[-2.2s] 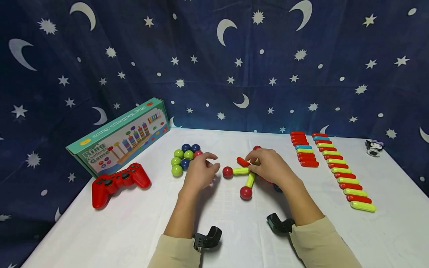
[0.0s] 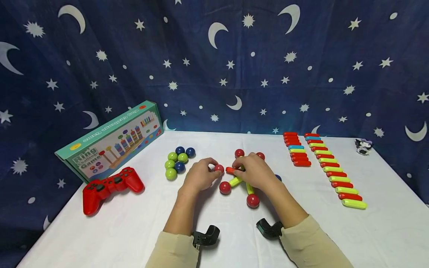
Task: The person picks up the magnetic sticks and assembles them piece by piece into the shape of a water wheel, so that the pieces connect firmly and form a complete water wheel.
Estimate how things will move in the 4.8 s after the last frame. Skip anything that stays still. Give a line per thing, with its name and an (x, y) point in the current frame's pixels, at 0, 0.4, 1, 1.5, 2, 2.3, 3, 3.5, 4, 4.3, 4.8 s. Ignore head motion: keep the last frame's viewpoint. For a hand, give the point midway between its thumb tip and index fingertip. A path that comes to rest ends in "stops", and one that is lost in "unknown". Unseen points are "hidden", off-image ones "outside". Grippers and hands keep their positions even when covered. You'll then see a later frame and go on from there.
magnetic stick-and-ball wheel assembly: (245, 176) (245, 175) (245, 174) (245, 173) (247, 174) (246, 175) (246, 176) (246, 175) (246, 176) (248, 177) (253, 182)
red magnetic ball: (225, 188) (225, 188) (225, 188) (225, 188) hidden hidden hidden hidden hidden hidden (255, 211)
red magnetic stick: (302, 164) (302, 164) (302, 164) (302, 164) (302, 164) (302, 163) (291, 168) (269, 166) (264, 167) (260, 164) (252, 162)
left hand: (221, 171) (222, 168) (221, 166) (230, 162) (249, 174) (249, 175) (249, 175) (249, 175) (249, 175) (251, 177) (255, 180)
right hand: (235, 172) (233, 170) (242, 168) (249, 173) (284, 159) (304, 161) (289, 168) (269, 165) (265, 166) (263, 164) (258, 159)

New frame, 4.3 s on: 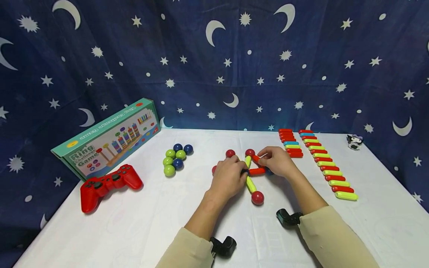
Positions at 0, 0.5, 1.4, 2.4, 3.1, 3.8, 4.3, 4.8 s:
red magnetic ball: hidden (253, 205) (259, 197) (259, 197) (259, 197) (273, 195) (269, 186) (267, 175)
red magnetic ball: hidden hidden (233, 198) (233, 198) (233, 198) (249, 207) (249, 201) (259, 195)
red magnetic stick: (257, 160) (250, 158) (234, 155) (234, 155) (234, 155) hidden hidden hidden
red magnetic stick: (296, 155) (296, 155) (292, 157) (271, 159) (258, 163) (252, 161) (244, 156) (232, 155)
red magnetic stick: (294, 150) (294, 150) (294, 150) (294, 150) (294, 150) (294, 150) (292, 151) (281, 159)
right hand: (260, 160) (255, 156) (294, 157) (269, 158) (259, 161) (257, 155) (291, 151) (282, 159)

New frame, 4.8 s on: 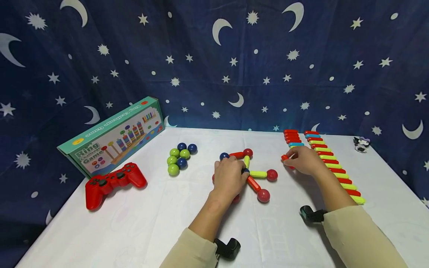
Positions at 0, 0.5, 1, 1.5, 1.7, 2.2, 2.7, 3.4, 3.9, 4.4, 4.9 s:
red magnetic ball: (271, 176) (272, 174) (270, 170) (268, 165) (268, 165) (268, 165) (264, 162) (251, 156) (252, 156) (243, 155) (236, 154)
red magnetic ball: (263, 196) (264, 195) (264, 195) (267, 194) (267, 193) (267, 193) (269, 191) (271, 180) (271, 177) (266, 169) (261, 161)
red magnetic stick: (287, 160) (269, 161) (259, 161) (256, 159) (256, 158) (256, 158) (252, 157) (239, 156) (240, 156) (233, 158) (227, 159)
yellow magnetic stick: (297, 148) (297, 148) (297, 148) (297, 148) (297, 149) (297, 150) (288, 156) (269, 165) (262, 164) (253, 160) (249, 158)
right hand: (288, 161) (269, 158) (258, 160) (262, 154) (278, 150) (299, 152) (288, 157) (268, 164) (262, 164) (256, 158) (269, 150)

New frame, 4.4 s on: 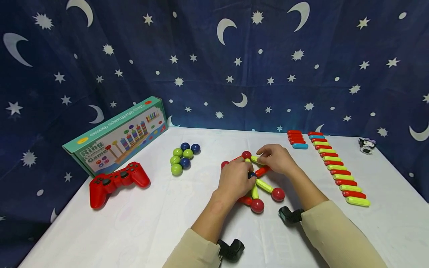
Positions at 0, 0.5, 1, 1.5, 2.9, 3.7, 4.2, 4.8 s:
red magnetic ball: (246, 156) (240, 155) (236, 154) (236, 154) (228, 156) (224, 163) (218, 164) (218, 165)
red magnetic ball: (270, 170) (265, 161) (261, 159) (261, 159) (252, 155) (245, 154) (237, 152) (237, 153)
red magnetic stick: (246, 200) (244, 199) (244, 196) (244, 196) (252, 197) (266, 196) (265, 189) (264, 190)
red magnetic stick: (237, 158) (230, 159) (228, 158) (228, 158) hidden hidden hidden hidden
yellow magnetic stick: (256, 160) (252, 158) (249, 156) (249, 156) (241, 156) (235, 157) (228, 157) (228, 156)
light blue magnetic stick: (300, 146) (300, 146) (299, 147) (294, 153) (262, 162) (257, 159) (249, 156) (250, 156)
red magnetic stick: (298, 142) (298, 142) (298, 142) (298, 142) (298, 142) (297, 145) (297, 146) (283, 158)
right hand: (260, 158) (273, 151) (304, 152) (297, 157) (263, 160) (282, 146) (299, 148) (282, 154)

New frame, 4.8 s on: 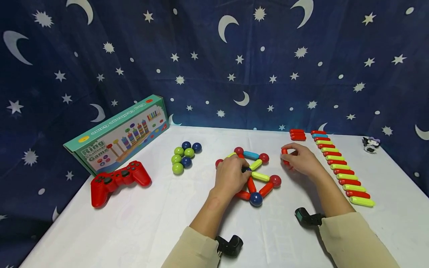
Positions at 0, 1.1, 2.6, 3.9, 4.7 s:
red magnetic stick: (266, 189) (266, 189) (266, 190) (269, 186) (273, 179)
red magnetic stick: (243, 196) (245, 195) hidden (245, 193) (252, 190)
red magnetic stick: (286, 157) (272, 166) (269, 170) (268, 166) (268, 159)
left hand: (251, 170) (256, 165) (258, 165) (227, 160) (228, 163)
right hand: (284, 153) (272, 163) (272, 167) (276, 175) (282, 160)

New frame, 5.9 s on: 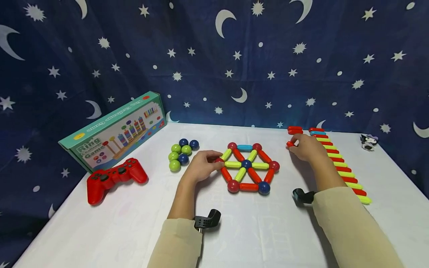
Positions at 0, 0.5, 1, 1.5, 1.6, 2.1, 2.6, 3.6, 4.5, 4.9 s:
red magnetic stick: (292, 144) (272, 145) (251, 155) (248, 156) stops
dark blue magnetic ball: (183, 159) (183, 159) (183, 159) (183, 159) (183, 159) (184, 160) (188, 159) (208, 148) (249, 147) (248, 147)
left hand: (225, 160) (225, 161) (225, 161) (221, 158) (216, 155) (183, 151) (188, 157) (208, 146) (249, 146) (248, 145)
right hand: (293, 147) (271, 148) (251, 157) (247, 157) (247, 157) (247, 158) (247, 158) (246, 159) (246, 160) (256, 150)

